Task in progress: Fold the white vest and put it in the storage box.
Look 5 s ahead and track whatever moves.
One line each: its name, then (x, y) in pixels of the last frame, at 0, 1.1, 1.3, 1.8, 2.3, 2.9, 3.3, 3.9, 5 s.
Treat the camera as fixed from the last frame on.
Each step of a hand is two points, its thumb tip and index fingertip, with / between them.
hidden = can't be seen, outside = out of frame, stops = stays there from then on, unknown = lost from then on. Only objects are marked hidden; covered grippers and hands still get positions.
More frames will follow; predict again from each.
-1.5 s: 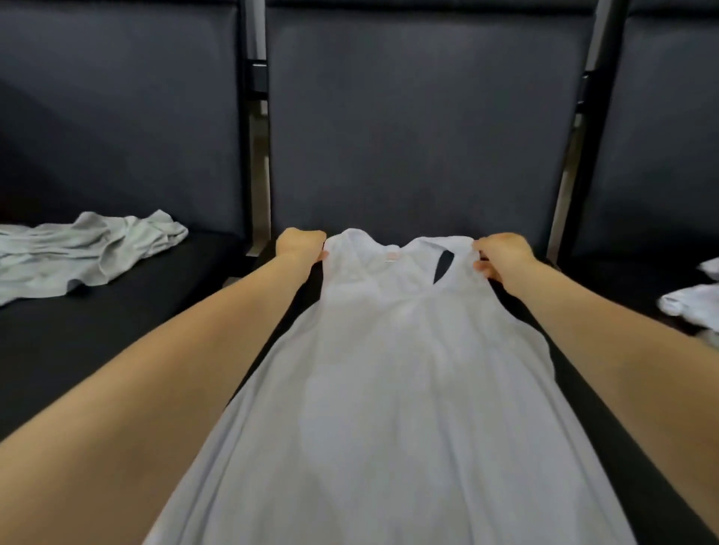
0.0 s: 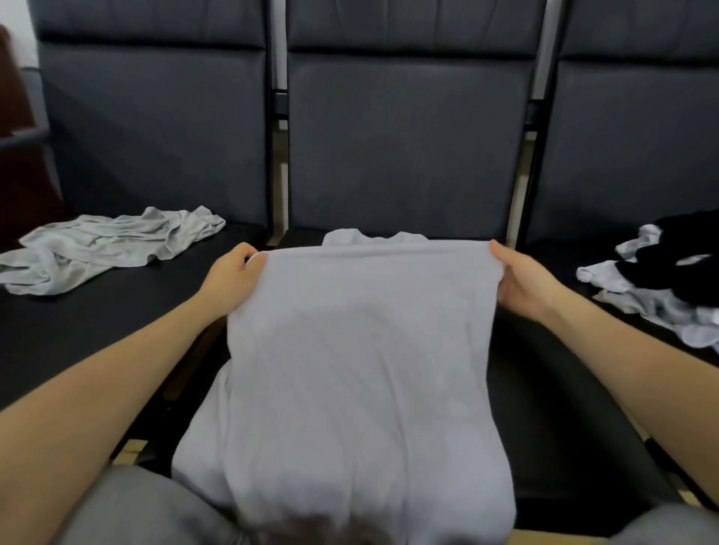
white vest: (365, 376) (379, 378) (389, 363) (389, 374) (379, 385) (367, 346) (367, 331) (374, 397) (379, 384)
left hand: (263, 250)/(260, 264) (254, 245)/(239, 247) (259, 226)/(246, 234) (304, 286)/(284, 303) (287, 308)/(283, 306) (247, 328)/(226, 354) (203, 262)/(231, 262) (163, 335)/(175, 341) (263, 281)/(263, 263)
right hand: (485, 244)/(464, 250) (516, 260)/(534, 276) (521, 231)/(529, 250) (519, 280)/(528, 289) (496, 328)/(488, 329) (467, 355)/(472, 352) (531, 273)/(508, 277) (550, 354)/(560, 384) (512, 276)/(504, 285)

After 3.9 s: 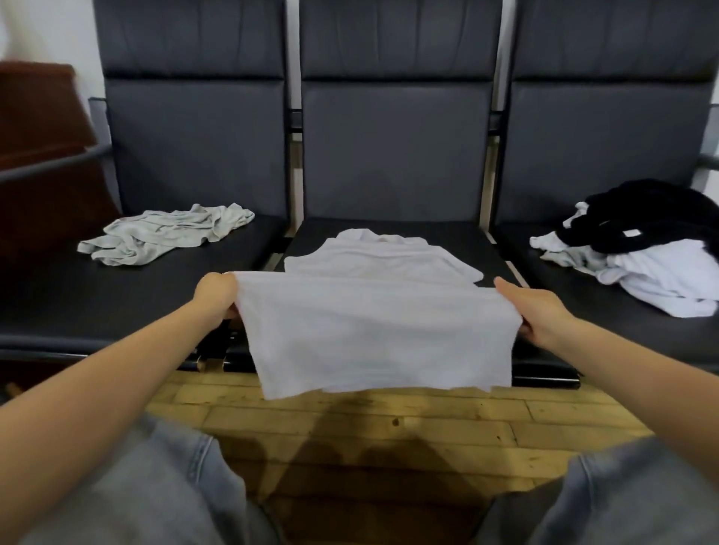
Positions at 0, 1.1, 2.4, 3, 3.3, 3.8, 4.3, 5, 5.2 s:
white vest: (376, 315) (380, 323) (382, 301) (391, 330) (388, 343) (378, 312) (377, 309) (378, 273) (372, 273)
left hand: (231, 281)/(240, 285) (292, 251)/(290, 240) (338, 194)/(342, 196) (339, 255)/(329, 274) (323, 277)/(313, 272) (311, 215)/(307, 219) (326, 226)/(317, 217) (386, 304)/(380, 310) (355, 303)/(343, 311)
right hand: (491, 280)/(497, 298) (474, 241)/(469, 248) (425, 196)/(425, 200) (420, 257)/(432, 282) (427, 281)/(436, 279) (438, 225)/(444, 228) (453, 225)/(449, 219) (436, 266)/(445, 275) (405, 268)/(404, 277)

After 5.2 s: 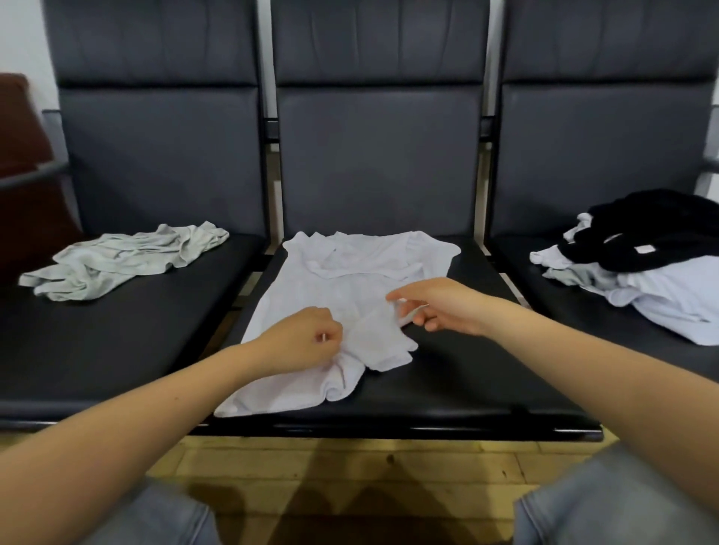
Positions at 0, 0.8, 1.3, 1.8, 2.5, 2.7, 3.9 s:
white vest: (354, 306) (326, 316) (338, 312) (359, 317) (387, 333) (377, 331) (379, 307)
left hand: (334, 345)/(320, 353) (296, 303)/(307, 318) (328, 322)/(325, 325) (346, 336)/(334, 315) (372, 380)/(371, 349) (378, 431)/(384, 383) (325, 304)/(340, 298)
right hand: (392, 298)/(391, 308) (340, 302)/(329, 318) (373, 330)/(377, 332) (467, 325)/(476, 334) (504, 350)/(523, 346) (476, 416)/(475, 374) (495, 328)/(495, 336)

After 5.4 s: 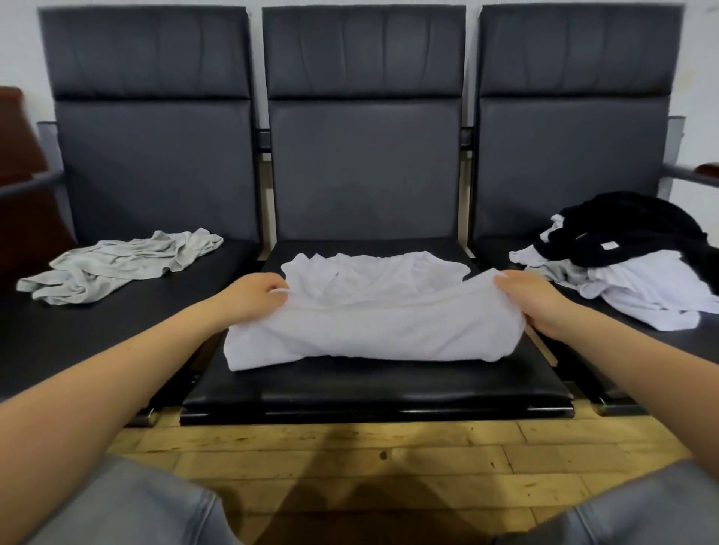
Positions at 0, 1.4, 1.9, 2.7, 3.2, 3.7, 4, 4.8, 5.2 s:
white vest: (376, 315) (370, 282) (369, 275) (374, 291) (366, 292) (369, 291) (362, 292) (339, 294) (340, 293)
left hand: (285, 289)/(289, 299) (292, 238)/(282, 241) (285, 282)/(278, 273) (287, 285)/(293, 281) (292, 268)/(273, 269) (361, 302)/(361, 284) (332, 291)/(338, 289) (326, 276)/(321, 278) (317, 277)/(320, 290)
right hand: (496, 281)/(483, 282) (441, 237)/(456, 238) (439, 282)/(452, 281) (462, 266)/(462, 269) (424, 270)/(460, 251) (436, 276)/(453, 278) (417, 246)/(423, 251) (368, 270)/(386, 285) (383, 275)/(389, 289)

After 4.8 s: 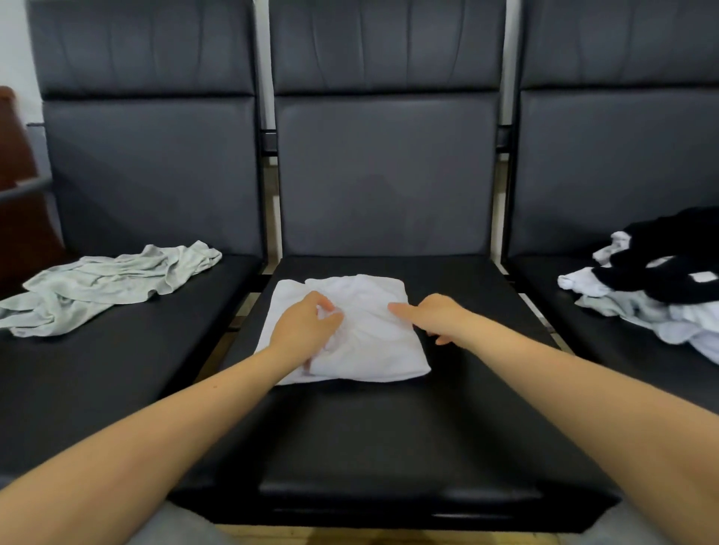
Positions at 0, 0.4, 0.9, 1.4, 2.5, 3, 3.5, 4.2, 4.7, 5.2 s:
white vest: (354, 329) (356, 328) (359, 330) (356, 333) (381, 332) (347, 352) (349, 347) (385, 339) (380, 341) (316, 276)
left hand: (338, 308)/(332, 309) (328, 307)/(331, 323) (338, 301)/(338, 305) (338, 303)/(332, 295) (329, 317)/(330, 334) (303, 293)/(313, 302) (291, 316)/(284, 293) (311, 284)/(317, 300) (351, 307)/(313, 312) (277, 249)/(277, 260)
right hand: (389, 301)/(411, 317) (407, 306)/(416, 324) (413, 284)/(415, 288) (407, 279)/(411, 287) (426, 292)/(446, 295) (336, 299)/(339, 319) (350, 362)/(373, 340) (438, 320)/(456, 301) (409, 334)/(447, 327) (350, 271)/(357, 260)

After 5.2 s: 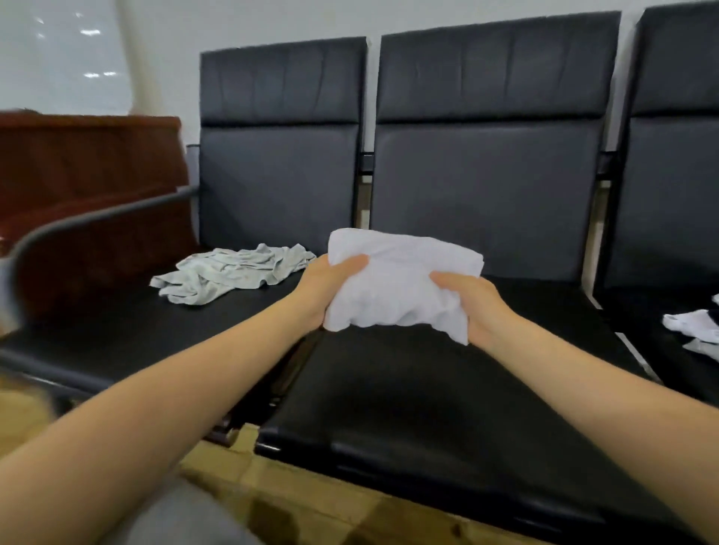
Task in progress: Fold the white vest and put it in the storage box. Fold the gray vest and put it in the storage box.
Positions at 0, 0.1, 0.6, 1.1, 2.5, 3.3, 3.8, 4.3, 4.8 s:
white vest: (399, 281) (351, 281) (6, 419) outside hidden hidden hidden hidden hidden
gray vest: (230, 270) (230, 270) (230, 270) (230, 270) (222, 276) (424, 284) (445, 346) (456, 342) (444, 343)
left hand: (372, 254)/(368, 264) (319, 250)/(316, 260) outside outside (172, 283)/(175, 292) (369, 236)/(373, 258) (348, 312)/(349, 319) (367, 289)/(362, 308) (344, 302)/(346, 315)
right hand: (430, 280)/(436, 271) (379, 281)/(384, 276) (38, 387)/(73, 372) outside (222, 274)/(241, 264) (463, 255)/(448, 261) (511, 293)/(510, 284) (461, 303)/(461, 314) (461, 304)/(457, 300)

